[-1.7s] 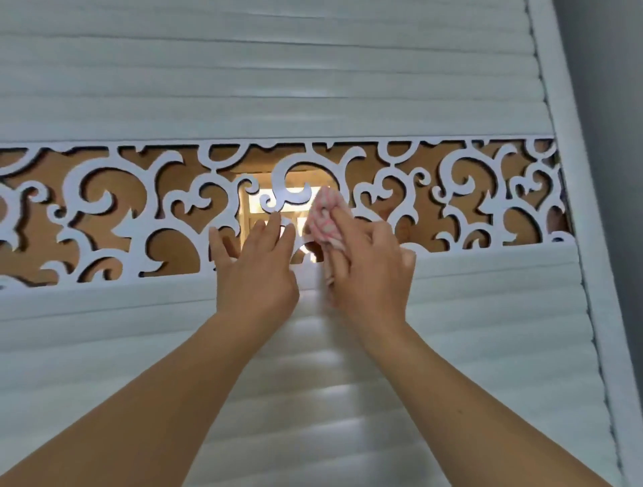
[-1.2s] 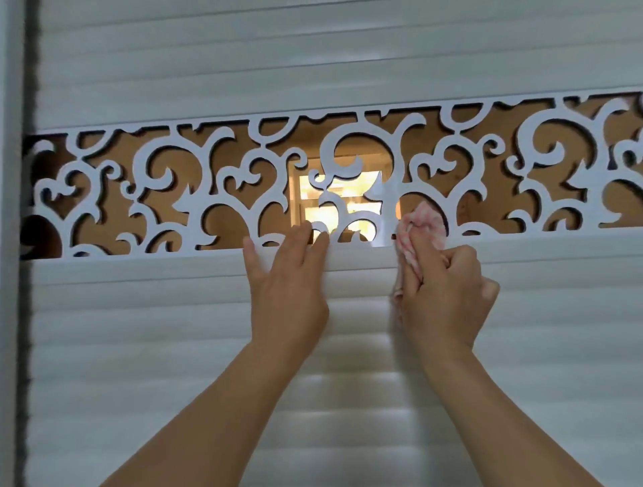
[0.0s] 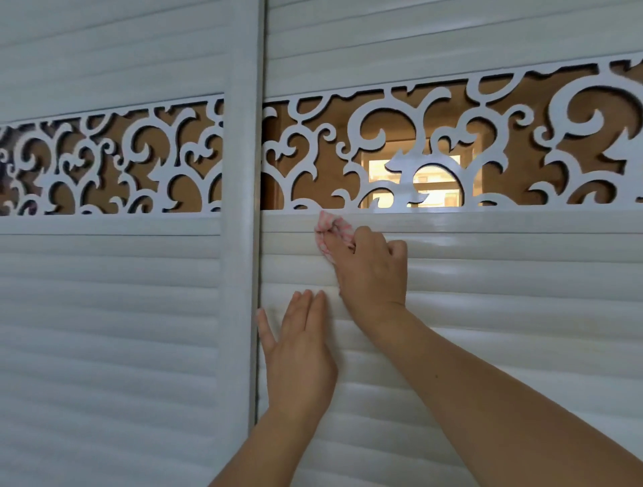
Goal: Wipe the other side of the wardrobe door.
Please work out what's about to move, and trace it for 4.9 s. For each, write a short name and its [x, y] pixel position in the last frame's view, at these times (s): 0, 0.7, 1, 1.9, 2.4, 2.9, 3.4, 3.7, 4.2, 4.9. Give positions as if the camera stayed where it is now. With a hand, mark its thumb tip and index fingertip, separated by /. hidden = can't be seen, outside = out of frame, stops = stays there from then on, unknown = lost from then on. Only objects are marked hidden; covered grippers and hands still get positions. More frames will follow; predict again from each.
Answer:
pink and white cloth: [333, 234] [379, 245] [326, 276] [320, 307] [361, 312] [328, 318] [274, 344] [299, 337] [257, 382] [341, 384]
left hand: [304, 342]/[316, 300] [271, 356]/[285, 319] [261, 341]/[281, 314] [269, 313]/[290, 281] [254, 307]/[289, 264] [243, 312]/[273, 280] [261, 329]/[275, 284] [250, 317]/[272, 283] [266, 319]/[291, 280] [278, 366]/[293, 313]
right hand: [347, 280]/[335, 243] [388, 302]/[381, 254] [345, 294]/[329, 272] [339, 300]/[336, 309] [381, 334]/[369, 316] [332, 381]/[336, 329] [285, 351]/[276, 344] [325, 361]/[309, 337] [260, 366]/[262, 367] [343, 412]/[343, 377]

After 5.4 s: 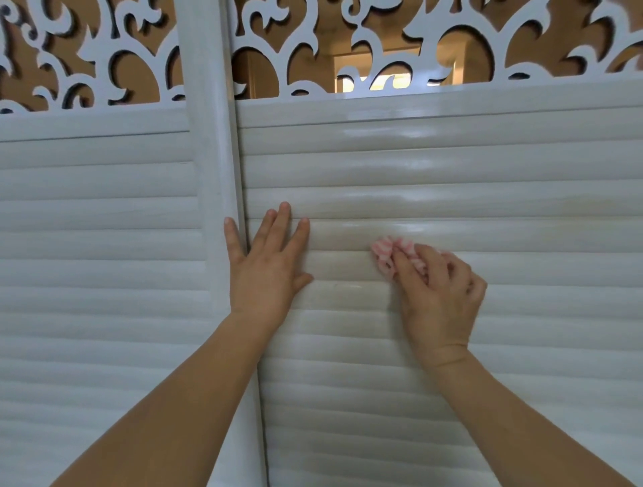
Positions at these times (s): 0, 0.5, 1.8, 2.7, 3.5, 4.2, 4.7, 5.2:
pink and white cloth: [397, 256] [444, 217] [410, 175] [490, 240] [494, 261] [623, 206] [618, 205] outside
left hand: [301, 275]/[299, 219] [307, 277]/[298, 224] [384, 288]/[391, 208] [436, 265]/[441, 197] [440, 277]/[442, 207] [429, 280]/[436, 210] [491, 300]/[514, 218] [549, 301]/[587, 207]
right hand: [412, 269]/[402, 244] [444, 238]/[454, 214] [430, 209]/[418, 179] [505, 275]/[483, 232] [515, 296]/[498, 251] [600, 239]/[632, 193] [604, 238]/[627, 189] outside

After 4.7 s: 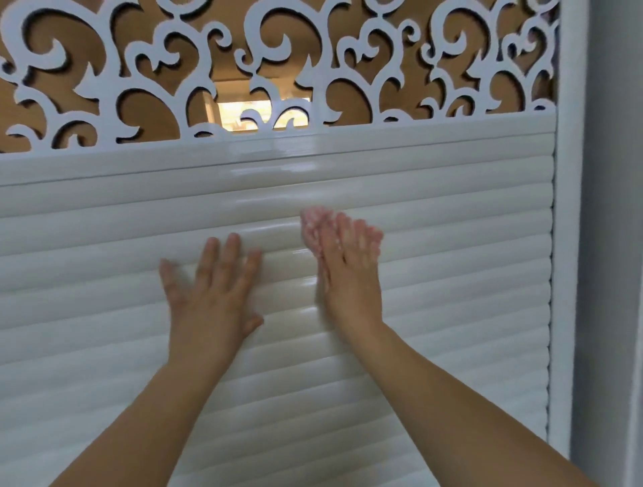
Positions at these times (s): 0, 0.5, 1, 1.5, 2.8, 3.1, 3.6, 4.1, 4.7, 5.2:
pink and white cloth: [330, 231] [462, 205] [443, 176] [521, 194] [406, 249] [516, 242] [365, 303] [470, 276] [510, 269] [496, 296]
left hand: [250, 331]/[248, 255] [305, 318]/[309, 235] [303, 317]/[304, 236] [313, 305]/[303, 226] [312, 298]/[304, 224] [312, 298]/[307, 225] [313, 298]/[305, 226] [319, 295]/[312, 223] [314, 299]/[305, 227] [311, 299]/[302, 227]
right hand: [329, 258]/[330, 218] [452, 221]/[472, 194] [432, 196]/[441, 162] [505, 201]/[528, 186] [398, 272]/[401, 239] [504, 257]/[524, 234] [352, 331]/[370, 293] [455, 291]/[477, 269] [497, 283]/[519, 261] [480, 304]/[505, 289]

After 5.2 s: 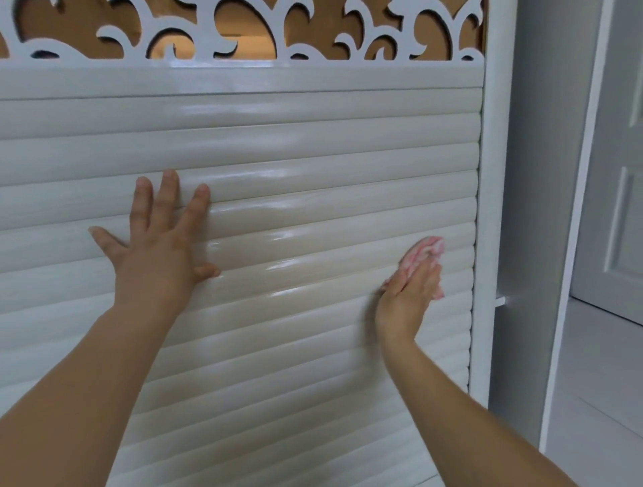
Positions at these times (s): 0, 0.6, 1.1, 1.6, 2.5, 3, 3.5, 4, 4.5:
pink and white cloth: [422, 261] [407, 259] [473, 211] [488, 212] [485, 222] [489, 161] [477, 304] [493, 279] [489, 350]
left hand: [218, 267]/[200, 183] [305, 253]/[340, 195] [385, 270]/[395, 213] [382, 275]/[394, 213] [363, 271]/[389, 214] [366, 270]/[390, 217] [367, 270]/[387, 220] [373, 288]/[380, 243] [352, 339]/[362, 297]
right hand: [406, 269]/[432, 254] [400, 281]/[418, 248] [467, 221]/[487, 193] [483, 251]/[498, 201] [481, 252]/[491, 209] [487, 197]/[487, 151] [463, 327]/[472, 298] [479, 273]/[481, 268] [483, 334]/[465, 355]

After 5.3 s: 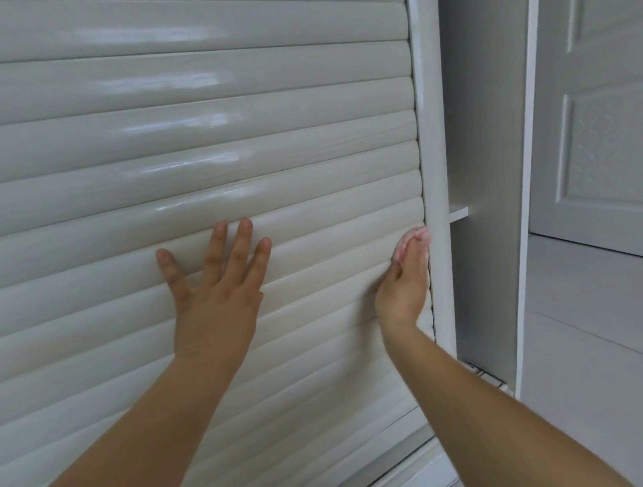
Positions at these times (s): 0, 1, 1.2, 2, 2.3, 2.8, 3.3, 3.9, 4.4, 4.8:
pink and white cloth: [411, 247] [349, 287] [410, 247] [330, 314] [298, 323] [162, 363] [301, 241] [295, 217] [187, 245] [337, 192]
left hand: [250, 299]/[255, 243] [251, 319]/[248, 252] [253, 324]/[253, 250] [211, 303]/[246, 252] [139, 318]/[179, 264] [84, 360]/[95, 305] [88, 370]/[89, 308] [40, 386]/[57, 339] [51, 386]/[69, 358] outside/[19, 383]
right hand: [401, 263]/[416, 230] [355, 315]/[359, 270] [407, 265]/[419, 233] [324, 339]/[326, 300] [297, 328]/[288, 335] [179, 398]/[149, 360] [290, 264]/[298, 226] [264, 219]/[279, 217] [186, 251]/[155, 242] [328, 193]/[317, 195]

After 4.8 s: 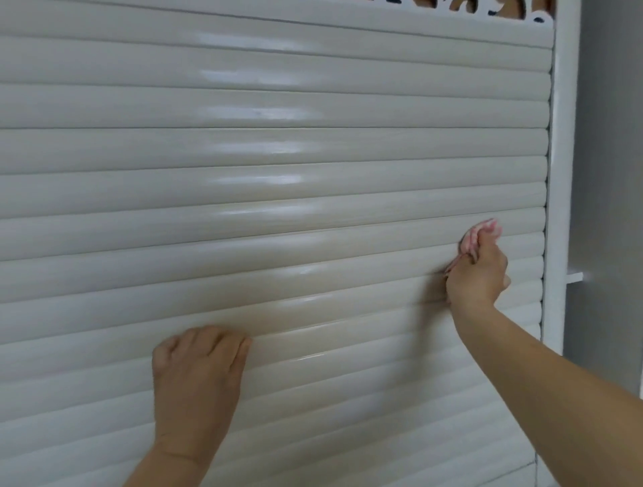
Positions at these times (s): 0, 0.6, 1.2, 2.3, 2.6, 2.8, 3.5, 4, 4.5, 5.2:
pink and white cloth: [477, 241] [206, 327] [377, 187] [242, 362] [338, 318] [262, 337] [317, 326] [102, 338] [130, 320] [128, 375]
left hand: [237, 338]/[236, 346] [225, 390]/[233, 375] [170, 372]/[176, 373] [130, 415]/[139, 418] [126, 412]/[138, 413] [123, 419]/[137, 419] [124, 432]/[138, 440] [110, 447]/[137, 404] [36, 435]/[52, 432] [3, 442]/[33, 439]
right hand: [467, 241]/[457, 241] [216, 348]/[191, 333] [371, 197]/[377, 162] [271, 375]/[243, 351] [334, 337]/[340, 301] [259, 365]/[261, 325] [318, 345]/[321, 318] [109, 362]/[103, 325] [156, 351]/[126, 307] [158, 377]/[128, 368]

